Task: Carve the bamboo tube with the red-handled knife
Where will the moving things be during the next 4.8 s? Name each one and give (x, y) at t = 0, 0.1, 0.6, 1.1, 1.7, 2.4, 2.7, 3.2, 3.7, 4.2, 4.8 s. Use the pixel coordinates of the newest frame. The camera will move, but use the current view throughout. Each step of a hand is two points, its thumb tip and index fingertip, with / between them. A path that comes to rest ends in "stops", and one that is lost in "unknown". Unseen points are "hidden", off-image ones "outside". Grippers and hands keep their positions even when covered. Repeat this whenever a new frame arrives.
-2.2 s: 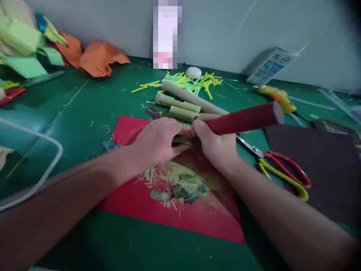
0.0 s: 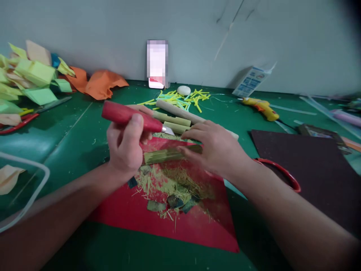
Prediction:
red-handled carving knife: (138, 120) (140, 119) (152, 133) (156, 140) (158, 149) (153, 149) (149, 146) (146, 143) (152, 142) (219, 129) (223, 140)
dark green bamboo tube: (171, 154) (171, 154) (170, 157) (170, 161) (172, 162) (174, 162) (172, 162) (172, 163) (173, 161) (184, 156) (177, 154)
left hand: (140, 113)/(152, 117) (139, 107)/(150, 117) (165, 128)/(165, 134) (170, 139)/(171, 141) (176, 150)/(179, 149) (176, 152)/(178, 158) (173, 153)/(171, 160) (171, 145)/(173, 150) (176, 140)/(171, 123) (185, 159)/(180, 147) (177, 159)/(174, 152)
right hand: (179, 148)/(180, 143) (181, 153)/(183, 151) (190, 155)/(180, 150) (179, 163)/(176, 153) (179, 166)/(175, 154) (179, 167)/(179, 156) (179, 167)/(179, 157) (179, 168)/(178, 156) (178, 152)/(176, 135) (195, 134)/(195, 131) (184, 135)/(191, 141)

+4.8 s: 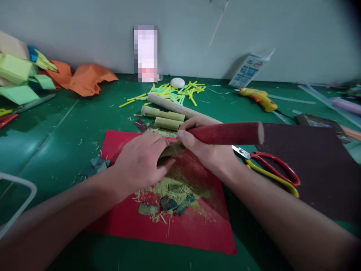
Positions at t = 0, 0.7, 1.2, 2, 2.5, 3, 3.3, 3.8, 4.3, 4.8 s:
red-handled carving knife: (217, 135) (204, 131) (201, 134) (201, 130) (207, 130) (205, 129) (209, 128) (203, 132) (203, 128) (204, 130)
right hand: (175, 131)/(183, 137) (172, 138)/(179, 144) (174, 138)/(179, 146) (174, 137)/(178, 144) (177, 136)/(182, 145) (176, 137)/(181, 145) (177, 137)/(182, 146) (174, 139)/(182, 147) (175, 136)/(181, 144) (176, 136)/(182, 145)

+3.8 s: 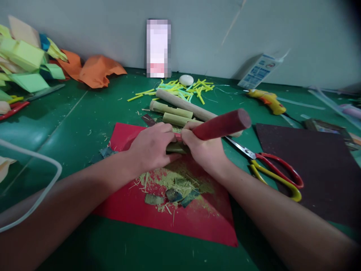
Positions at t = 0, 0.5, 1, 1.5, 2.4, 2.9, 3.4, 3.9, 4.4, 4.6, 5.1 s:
red-handled carving knife: (213, 129) (214, 125) (215, 126) (224, 122) (217, 128) (203, 139) (213, 126) (218, 124) (218, 128) (220, 123) (218, 123)
right hand: (184, 135)/(190, 143) (184, 132)/(190, 139) (185, 132)/(191, 140) (189, 131)/(194, 140) (184, 131)/(187, 141) (175, 139)/(183, 147) (184, 136)/(191, 145) (186, 130)/(195, 140) (183, 135)/(190, 144) (187, 131)/(193, 140) (187, 134)/(192, 142)

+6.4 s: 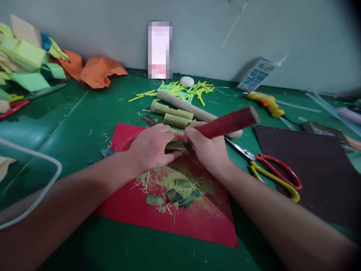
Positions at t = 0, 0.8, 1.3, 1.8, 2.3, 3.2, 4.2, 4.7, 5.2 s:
red-handled carving knife: (219, 126) (213, 133) (211, 131) (218, 125) (221, 122) (226, 137) stops

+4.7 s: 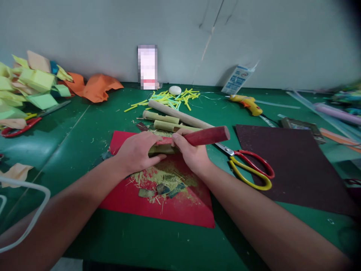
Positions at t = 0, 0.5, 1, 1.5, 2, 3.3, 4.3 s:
red-handled carving knife: (199, 138) (199, 138) (198, 138) (197, 139) (195, 141) (198, 139) (192, 133)
left hand: (163, 155)/(163, 142) (165, 152)/(165, 142) (161, 144)/(164, 139) (164, 152)/(175, 138) (164, 151)/(165, 142) (166, 154)/(165, 147) (165, 154)/(162, 148)

